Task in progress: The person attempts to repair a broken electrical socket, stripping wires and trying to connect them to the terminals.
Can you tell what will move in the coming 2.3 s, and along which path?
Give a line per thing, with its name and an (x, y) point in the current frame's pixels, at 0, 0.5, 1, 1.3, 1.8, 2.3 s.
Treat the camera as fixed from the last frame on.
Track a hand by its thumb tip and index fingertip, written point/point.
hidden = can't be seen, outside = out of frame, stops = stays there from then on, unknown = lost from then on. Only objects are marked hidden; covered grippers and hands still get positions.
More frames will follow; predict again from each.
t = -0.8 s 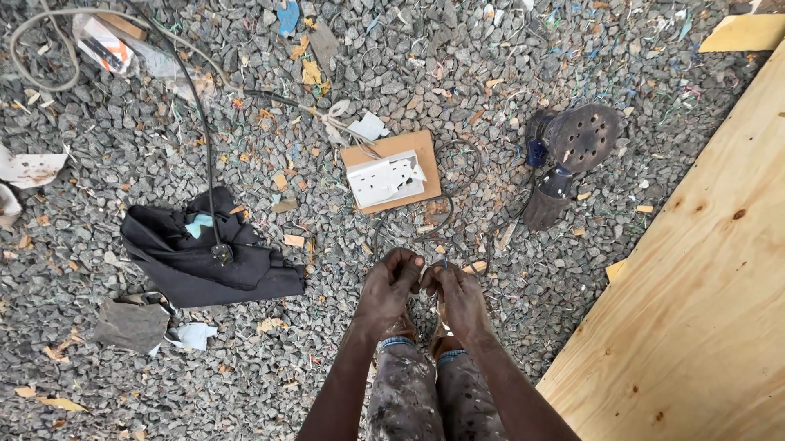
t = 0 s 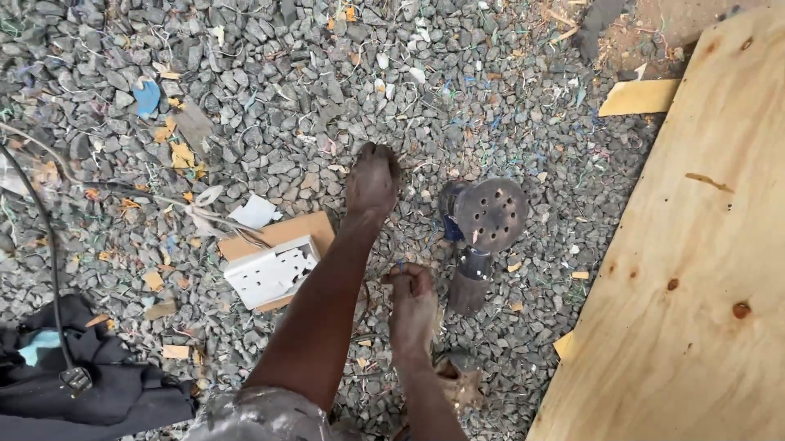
black power cord with bare wire ends: (367, 300) (346, 243) (343, 351) (352, 344) (350, 335) (351, 347)
left hand: (391, 176)/(390, 173) (239, 249)/(240, 238) (260, 319)/(260, 313) (269, 307)/(270, 304) (272, 302)/(274, 304) (275, 299)/(277, 299)
right hand: (396, 275)/(389, 273) (300, 287)/(306, 278) (271, 295)/(278, 289) (277, 293)/(280, 288) (289, 282)/(291, 277) (283, 294)/(289, 287)

